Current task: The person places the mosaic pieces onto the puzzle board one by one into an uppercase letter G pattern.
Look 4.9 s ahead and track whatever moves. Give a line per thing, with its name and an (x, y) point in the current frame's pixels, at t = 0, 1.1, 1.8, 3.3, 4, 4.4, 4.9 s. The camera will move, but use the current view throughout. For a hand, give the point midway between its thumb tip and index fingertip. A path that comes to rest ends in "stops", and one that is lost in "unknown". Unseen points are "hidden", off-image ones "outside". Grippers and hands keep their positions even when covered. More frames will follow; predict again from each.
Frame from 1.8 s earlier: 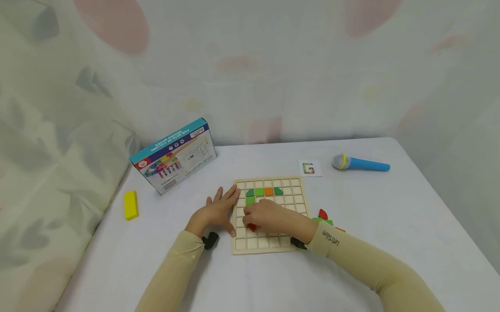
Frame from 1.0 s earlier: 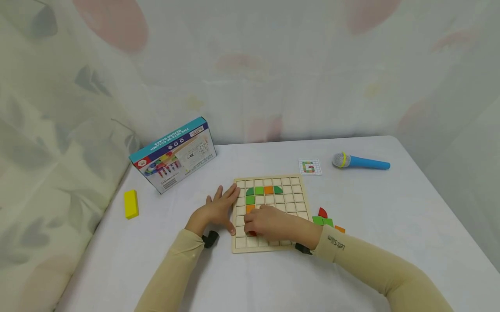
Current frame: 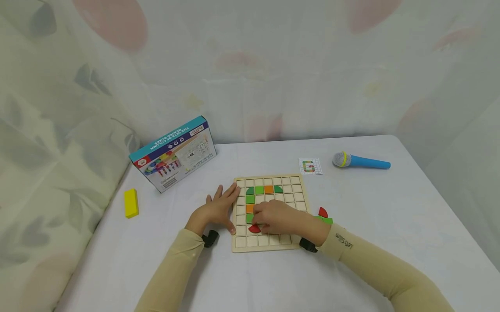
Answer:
green square tile: (328, 221) (328, 221) hidden (328, 216) (271, 227) (262, 229) (262, 229)
right hand: (252, 230) (246, 236) (275, 215) (326, 220) (271, 226) (263, 230) (264, 230)

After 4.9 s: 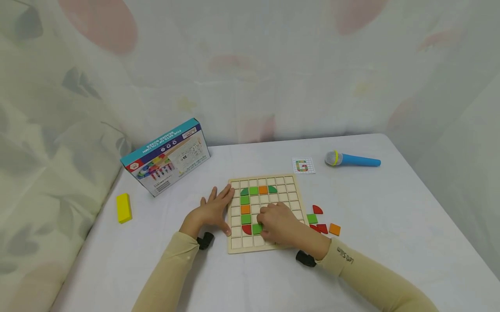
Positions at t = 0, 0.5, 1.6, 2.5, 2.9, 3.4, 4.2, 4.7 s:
orange square tile: (334, 229) (334, 229) (334, 228) (281, 222) (270, 228) stops
right hand: (259, 230) (270, 220) (327, 230) (273, 225) (262, 230) (260, 231) (275, 219) (317, 209)

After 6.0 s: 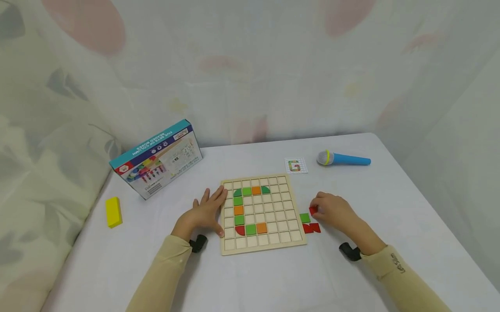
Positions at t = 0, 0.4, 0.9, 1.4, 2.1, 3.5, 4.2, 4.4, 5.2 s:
red quarter-circle tile: (313, 211) (313, 207) (281, 221) (272, 226) stops
green square tile: (305, 218) (305, 218) hidden hidden hidden (306, 211) (274, 208) (269, 214) (270, 215)
right hand: (308, 215) (306, 211) (276, 224) (268, 230) (274, 221) (300, 214) (267, 211) (264, 215) (263, 218)

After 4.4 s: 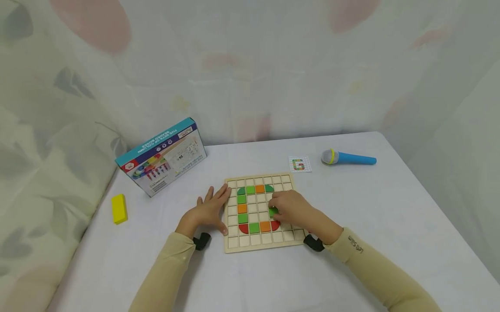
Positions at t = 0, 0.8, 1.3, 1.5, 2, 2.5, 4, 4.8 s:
red quarter-circle tile: (311, 228) (311, 228) (311, 228) (311, 228) (311, 225) (310, 219) (272, 204) (273, 206)
right hand: (267, 214) (266, 217) (298, 215) (307, 222) (304, 228) (304, 221) (264, 206) (288, 202)

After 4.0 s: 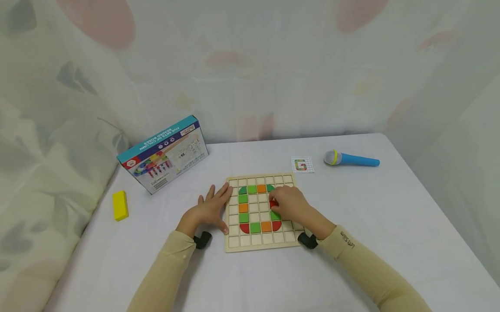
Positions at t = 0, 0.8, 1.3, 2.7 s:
red quarter-circle tile: (322, 228) (322, 228) (323, 225) (275, 203)
right hand: (265, 207) (290, 203) (315, 227) (269, 207)

